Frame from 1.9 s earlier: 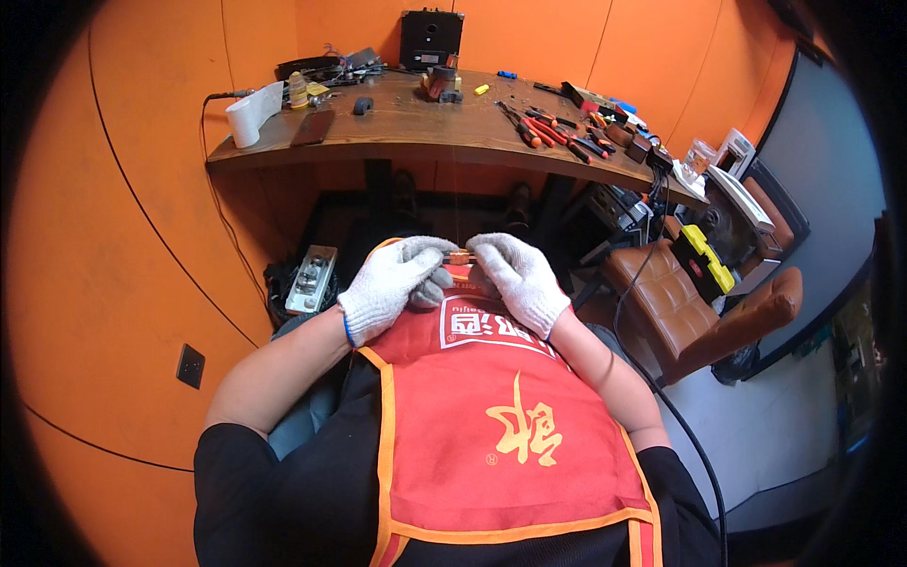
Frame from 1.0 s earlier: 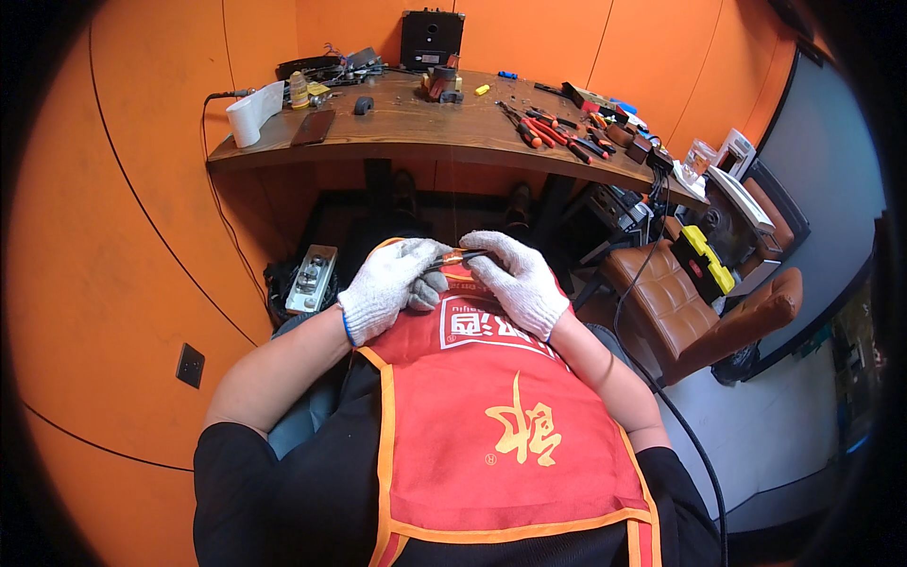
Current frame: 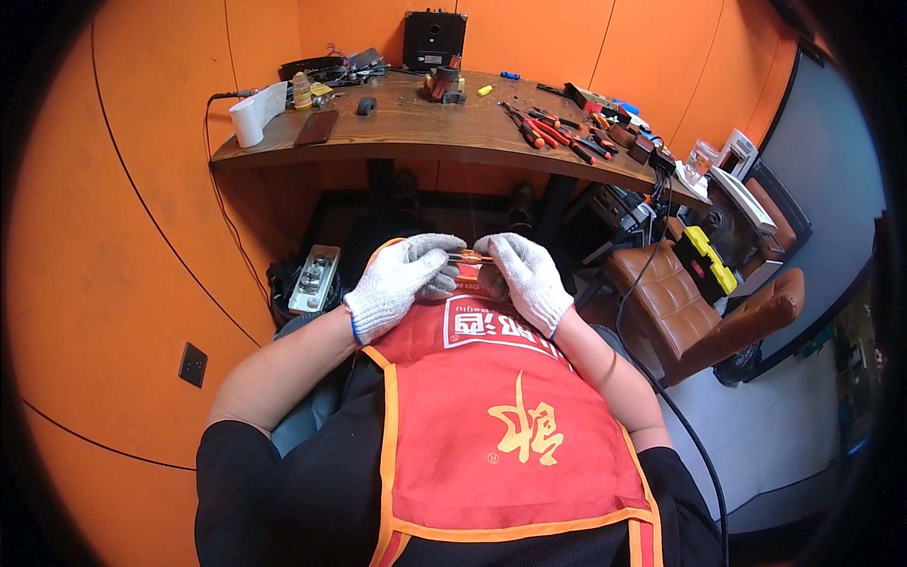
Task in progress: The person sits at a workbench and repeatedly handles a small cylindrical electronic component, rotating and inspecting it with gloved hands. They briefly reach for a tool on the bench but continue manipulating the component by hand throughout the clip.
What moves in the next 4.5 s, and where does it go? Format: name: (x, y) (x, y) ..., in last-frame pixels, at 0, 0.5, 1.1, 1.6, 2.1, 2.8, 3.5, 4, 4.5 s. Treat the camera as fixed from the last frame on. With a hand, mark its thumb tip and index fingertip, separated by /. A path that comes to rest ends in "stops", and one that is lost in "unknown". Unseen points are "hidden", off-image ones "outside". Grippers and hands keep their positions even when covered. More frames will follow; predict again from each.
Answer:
small metal cylinder wound with copper wire: (469, 257) (486, 244) (473, 225) (452, 235) (453, 239) (457, 239) (463, 247) (467, 242) (476, 241)
left hand: (442, 250)/(456, 244) (456, 241)/(468, 238) (456, 215)/(463, 218) (447, 226)/(447, 233) (435, 234)/(439, 238) (441, 235)/(444, 234) (448, 240)/(458, 243) (453, 239)/(461, 234) (462, 240)/(468, 233)
right hand: (490, 246)/(479, 249) (515, 229)/(501, 236) (494, 215)/(481, 216) (470, 230)/(464, 219) (474, 233)/(465, 227) (479, 239)/(467, 234) (487, 239)/(479, 230) (490, 238)/(479, 237) (496, 235)/(484, 235)

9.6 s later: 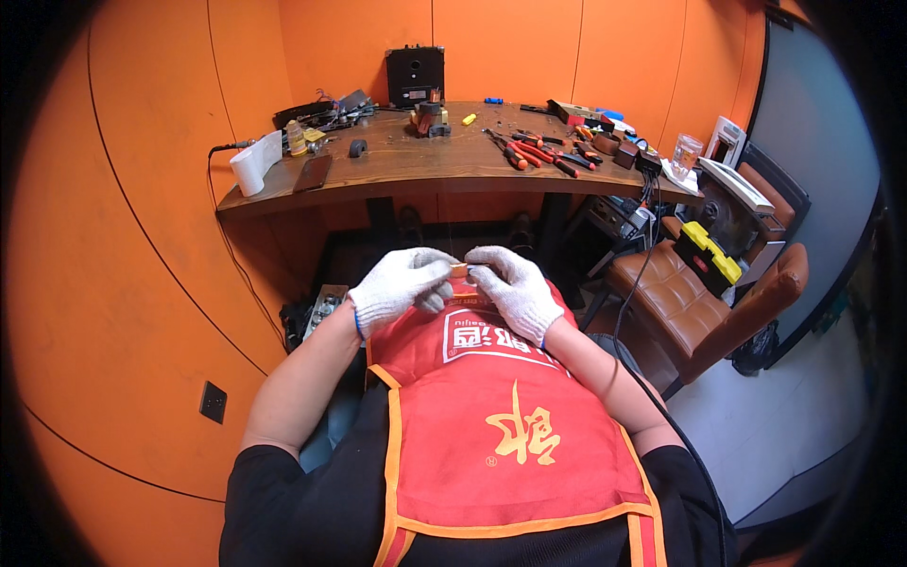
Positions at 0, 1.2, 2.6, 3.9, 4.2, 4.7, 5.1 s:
small metal cylinder wound with copper wire: (459, 269) (454, 270) (417, 282) (404, 286) (413, 285) (419, 290) (425, 293)
left hand: (443, 264)/(455, 267) (448, 267)/(454, 266) (409, 278)/(416, 273) (401, 292)/(404, 276) (396, 285)/(405, 285) (407, 291)/(418, 288) (409, 291)/(419, 286)
right hand: (476, 268)/(470, 258) (475, 275)/(468, 270) (430, 280)/(428, 285) (428, 273)/(418, 286) (429, 280)/(423, 268) (433, 275)/(424, 275) (437, 274)/(433, 278)

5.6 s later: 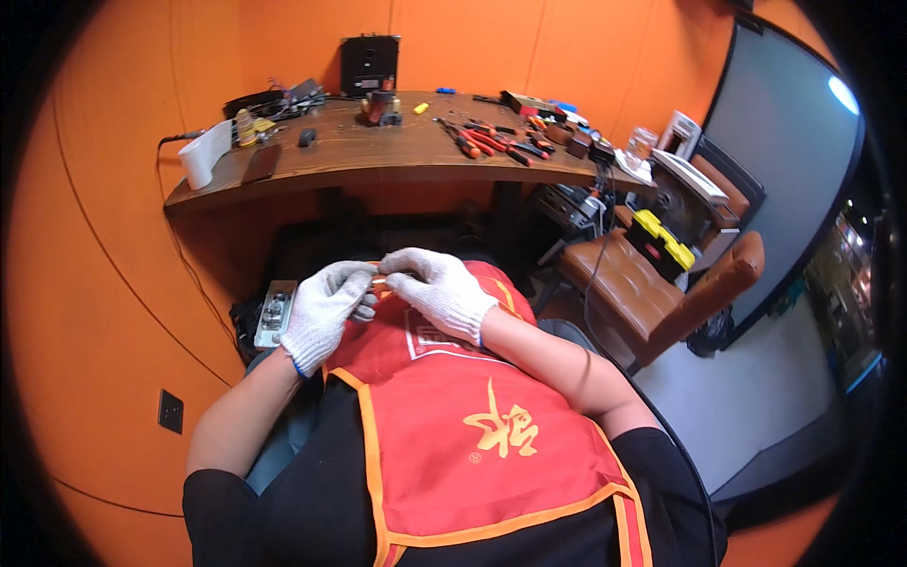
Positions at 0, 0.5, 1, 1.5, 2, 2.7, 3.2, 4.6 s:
small metal cylinder wound with copper wire: (378, 281) (381, 278) (406, 242) (401, 225) (409, 241) (434, 241) (420, 229) (460, 256)
left hand: (362, 272)/(374, 272) (365, 275)/(375, 271) (340, 346)/(318, 362) (320, 350)/(309, 363) (310, 328)/(316, 334) (312, 337)/(303, 344) (390, 195)/(411, 223) (432, 244)/(440, 240)
right hand: (396, 279)/(389, 273) (391, 277)/(392, 278) (419, 240)/(412, 254) (413, 219)/(402, 233) (417, 239)/(413, 246) (447, 242)/(439, 257) (437, 231)/(426, 242) (497, 245)/(473, 252)

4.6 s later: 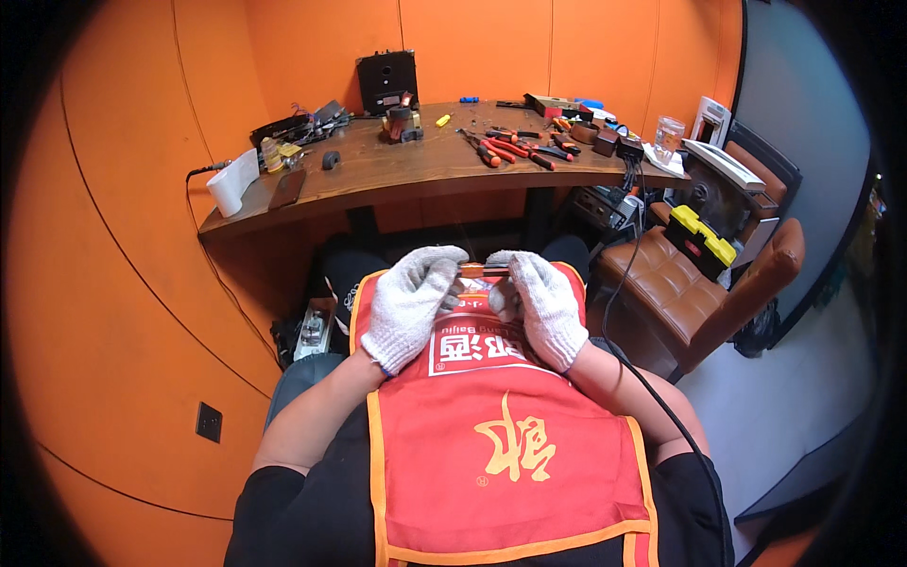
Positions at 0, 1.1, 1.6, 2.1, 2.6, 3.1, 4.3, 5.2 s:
small metal cylinder wound with copper wire: (478, 271) (471, 272) (474, 281) (444, 277) (373, 344) (357, 352) (413, 300) (425, 287)
left hand: (447, 260)/(458, 255) (449, 274)/(457, 266) (456, 278)/(462, 269) (425, 267)/(437, 271) (357, 334)/(368, 334) (349, 358)/(355, 342) (415, 294)/(425, 290) (408, 274)/(421, 275)
right hand: (515, 257)/(493, 265) (493, 270)/(482, 263) (488, 275)/(476, 274) (538, 291)/(540, 286) (595, 498)/(601, 496) (550, 559)/(567, 564) unknown

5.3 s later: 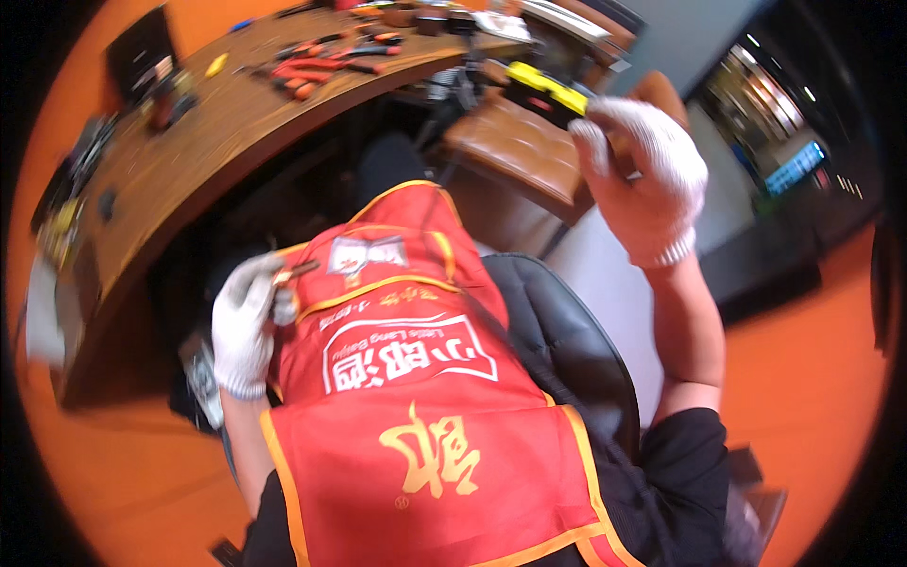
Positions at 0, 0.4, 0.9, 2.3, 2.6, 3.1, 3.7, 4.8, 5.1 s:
small metal cylinder wound with copper wire: (288, 274) (268, 287) (267, 267) (259, 273) (269, 270) (270, 256) stops
left hand: (262, 274)/(277, 262) (236, 294)/(250, 274) (229, 285)/(249, 258) (229, 273)/(247, 257) (242, 270)/(255, 255) (247, 257)/(262, 261) (265, 248)/(277, 262) (253, 251)/(264, 251) (256, 250)/(262, 247)
right hand: (586, 132)/(601, 118) (398, 156)/(393, 126) (319, 232)/(305, 213) (285, 262)/(263, 249) (278, 254)/(264, 255) (278, 233)/(273, 245) (285, 253)/(278, 250) (276, 235)/(279, 250) (279, 236)/(274, 248)

